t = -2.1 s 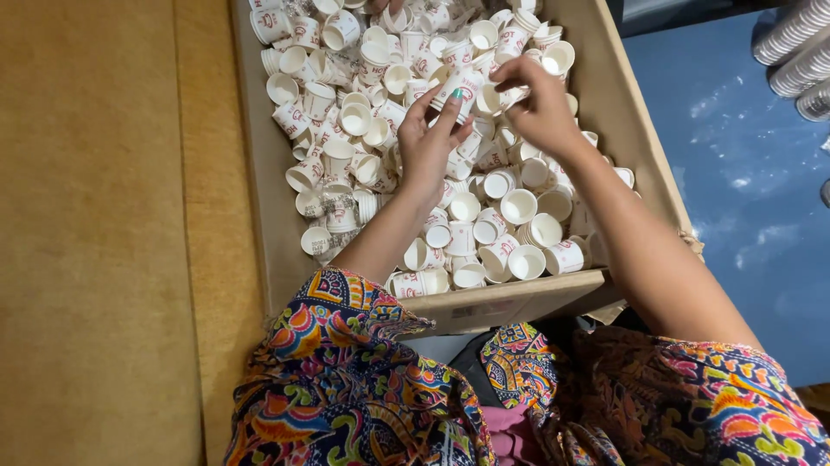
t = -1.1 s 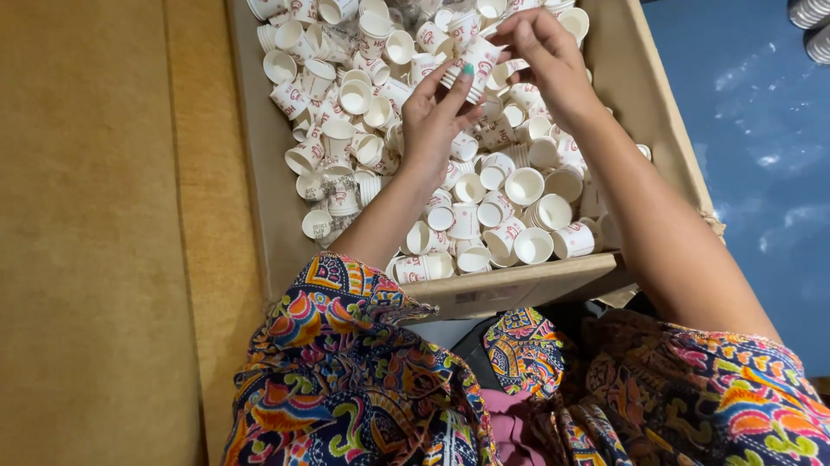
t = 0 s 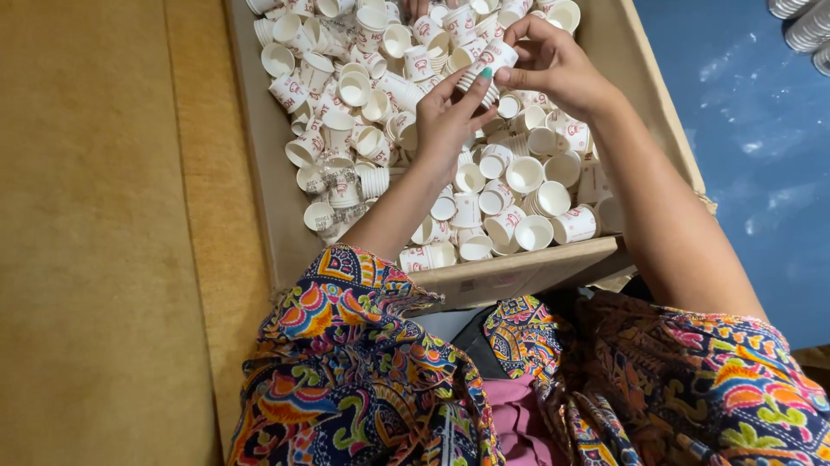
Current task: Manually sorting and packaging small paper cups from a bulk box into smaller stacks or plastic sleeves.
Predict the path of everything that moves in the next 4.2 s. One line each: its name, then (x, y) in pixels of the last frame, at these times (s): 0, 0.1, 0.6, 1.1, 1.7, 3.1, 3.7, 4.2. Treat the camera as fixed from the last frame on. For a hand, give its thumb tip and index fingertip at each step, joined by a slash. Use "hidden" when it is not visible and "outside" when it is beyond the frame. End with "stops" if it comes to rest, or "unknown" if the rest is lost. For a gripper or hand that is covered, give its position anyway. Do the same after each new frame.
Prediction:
stack of white paper cups: (488, 73) (485, 76) (480, 74) (474, 77) (476, 70) (494, 102) (480, 87) (481, 76)
white paper cup with red print: hidden hidden hidden (526, 179) (528, 157) hidden hidden hidden
left hand: (482, 77)/(478, 67) (487, 82)/(482, 73) (477, 78)/(480, 75) (470, 77)/(476, 77) (471, 72)/(478, 72) (497, 104)/(498, 92) (489, 92)/(482, 81) (488, 78)/(483, 69)
right hand: (501, 78)/(506, 49) (501, 80)/(504, 54) (496, 95)/(484, 56) (509, 110)/(486, 70) (534, 145)/(531, 128) (517, 69)/(528, 61) (522, 60)/(508, 45) (515, 126)/(513, 109)

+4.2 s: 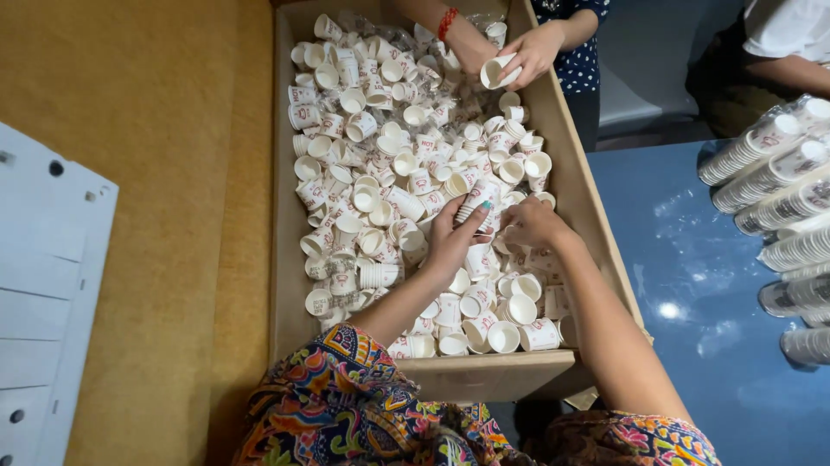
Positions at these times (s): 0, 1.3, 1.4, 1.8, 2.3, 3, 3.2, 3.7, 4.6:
stack of white paper cups: (477, 205) (490, 239) (491, 235) (487, 233) (489, 233) (493, 235) (492, 243) (487, 223) (514, 223)
left hand: (482, 209)/(480, 198) (494, 240)/(496, 236) (494, 237)/(494, 234) (489, 232)/(489, 229) (489, 232)/(488, 229) (487, 229)/(492, 226) (490, 229)/(497, 232) (483, 220)/(488, 226) (512, 218)/(508, 218)
right hand: (504, 242)/(504, 227) (517, 226)/(497, 207) (523, 222)/(501, 204) (524, 215)/(519, 203) (523, 283)/(516, 253) (532, 197)/(514, 195) (502, 222)/(487, 213) (518, 241)/(513, 231) (521, 236)/(533, 229)

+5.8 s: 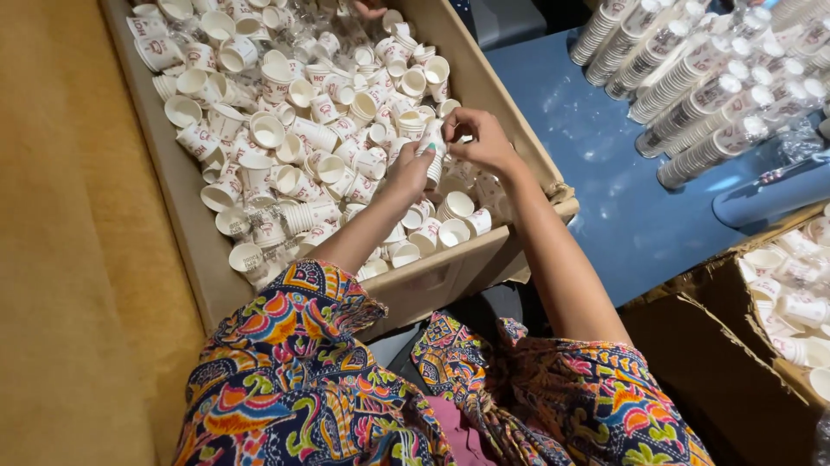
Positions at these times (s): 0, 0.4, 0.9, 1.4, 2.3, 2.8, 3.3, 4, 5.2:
stack of white paper cups: (432, 155) (423, 153) (416, 161) (427, 168) (427, 177) (428, 177) (428, 174) (422, 179) (401, 155)
left hand: (434, 149)/(427, 149) (431, 154)/(407, 148) (422, 176)/(403, 156) (430, 181)/(414, 160) (426, 190)/(418, 168) (427, 189)/(418, 168) (426, 188)/(418, 165) (419, 188)/(408, 171) (404, 169)/(400, 166)
right hand: (448, 148)/(451, 138) (450, 149)/(444, 141) (464, 131)/(462, 121) (453, 145)/(453, 133) (464, 124)/(466, 115) (465, 121)/(469, 111) (487, 101)/(490, 94) (550, 41)/(563, 33) (297, 89)/(277, 53)

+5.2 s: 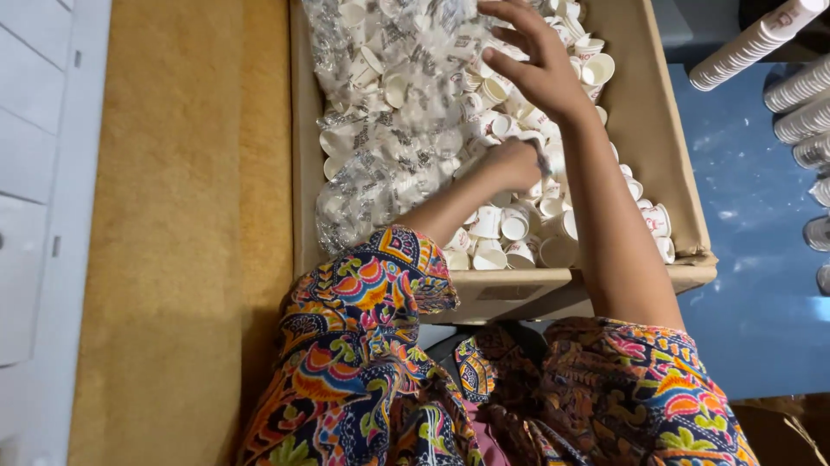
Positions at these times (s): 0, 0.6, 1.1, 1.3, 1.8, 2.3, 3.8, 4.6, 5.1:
stack of white paper cups: (534, 153) (505, 77) (545, 98) (550, 89) (567, 97) (561, 111) (566, 136) (560, 116) (561, 110)
few nested paper cups: hidden hidden (595, 60) (625, 55) hidden hidden hidden hidden hidden
white paper cup with red print: hidden hidden hidden hidden hidden hidden (597, 72) (585, 86) hidden
white paper cup with red print: hidden hidden hidden hidden hidden hidden (645, 82) (627, 96) hidden
left hand: (532, 168)/(527, 163) (517, 68)/(497, 61) (549, 81)/(542, 80) (552, 71)/(555, 68) (566, 84)/(567, 83) (561, 90)/(564, 110) (569, 117)/(570, 129) (569, 94)/(571, 110) (576, 87)/(572, 102)
right hand: (485, 55)/(482, 10) (543, 123)/(570, 87) (594, 84)/(592, 51) (651, 74)/(609, 38) (603, 60)/(570, 77) (563, 145)/(575, 101) (616, 85)/(631, 73) (636, 63)/(629, 69) (619, 50)/(580, 66)

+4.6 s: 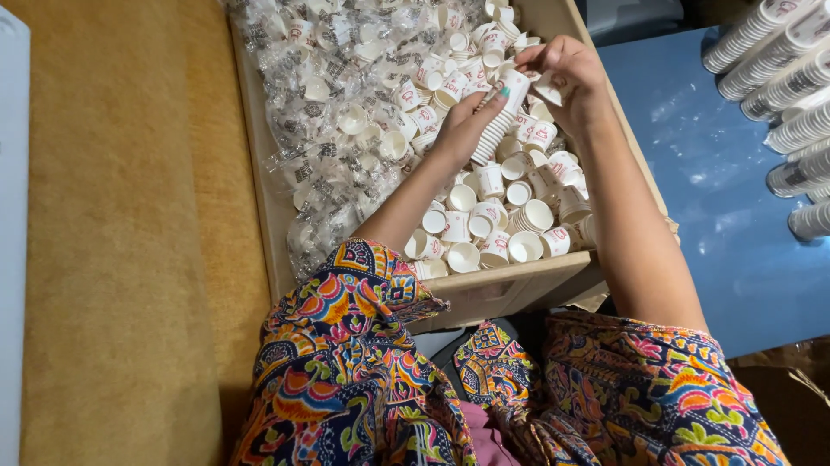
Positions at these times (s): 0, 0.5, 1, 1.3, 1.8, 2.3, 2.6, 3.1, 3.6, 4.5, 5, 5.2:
stack of white paper cups: (499, 116) (500, 111) (486, 106) (483, 105) (489, 112) (499, 132) (495, 115) (499, 122) (497, 118) (513, 118) stops
white paper cup with red print: hidden hidden hidden hidden (548, 70) (514, 92) hidden hidden hidden hidden hidden hidden
white paper cup with red print: hidden hidden hidden hidden hidden hidden hidden (568, 46) (509, 76) hidden hidden hidden
white paper cup with red print: hidden hidden hidden hidden hidden hidden hidden hidden hidden (570, 47) (560, 51) (531, 77)
left hand: (501, 95)/(510, 109) (504, 88)/(507, 101) (487, 82)/(492, 101) (486, 82)/(491, 100) (497, 90)/(500, 100) (512, 109)/(510, 113) (502, 98)/(502, 104) (508, 105)/(506, 109) (507, 103)/(504, 100) (515, 99)/(513, 93) stops
right hand: (551, 56)/(548, 62) (538, 46)/(508, 67) (500, 124)/(499, 116) (544, 73)/(551, 75) (541, 65)/(542, 49) (532, 72)/(509, 77) (525, 141)/(514, 135) (564, 37)/(556, 34) (528, 73)/(521, 71) (594, 24)/(562, 39) (573, 36)/(543, 45) (535, 67)/(518, 79)

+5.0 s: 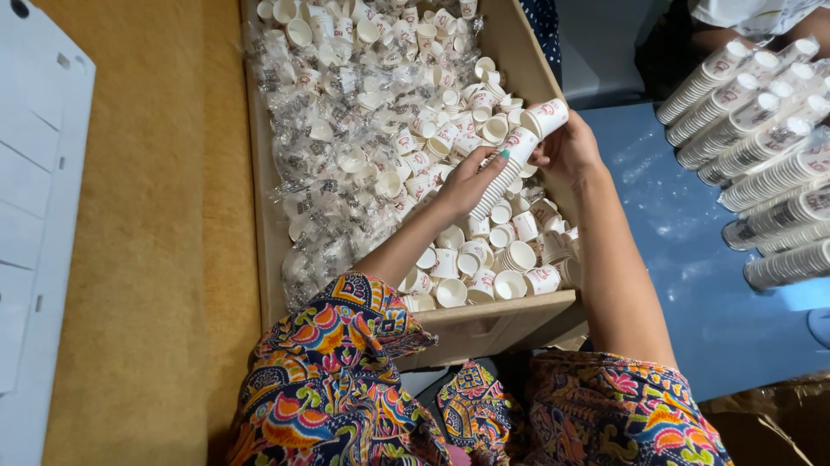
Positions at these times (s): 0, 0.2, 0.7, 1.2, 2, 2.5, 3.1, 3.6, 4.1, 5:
stack of white paper cups: (503, 175) (502, 173) (489, 164) (493, 169) (497, 178) (492, 165) (495, 172) (494, 175) (493, 176) (482, 133)
white paper cup with red print: (546, 118) (520, 138) hidden hidden hidden hidden hidden hidden hidden hidden
white paper cup with red print: hidden hidden hidden hidden hidden hidden hidden (533, 118) (529, 117) (490, 91)
left hand: (504, 158)/(505, 155) (508, 157)/(502, 153) (494, 144)/(489, 152) (500, 151)/(488, 151) (503, 157)/(497, 163) (497, 154)/(488, 147) (497, 161)/(486, 150) (500, 163)/(487, 152) (502, 165)/(486, 150) (474, 146)/(463, 118)
right hand: (557, 107)/(531, 112) (523, 129)/(509, 139) (488, 205)/(480, 190) (467, 209)/(459, 191) (531, 120)/(527, 116) (510, 174)/(510, 164) (507, 192)/(507, 182) (532, 131)/(529, 109) (537, 110)/(532, 99) (479, 206)/(466, 150)

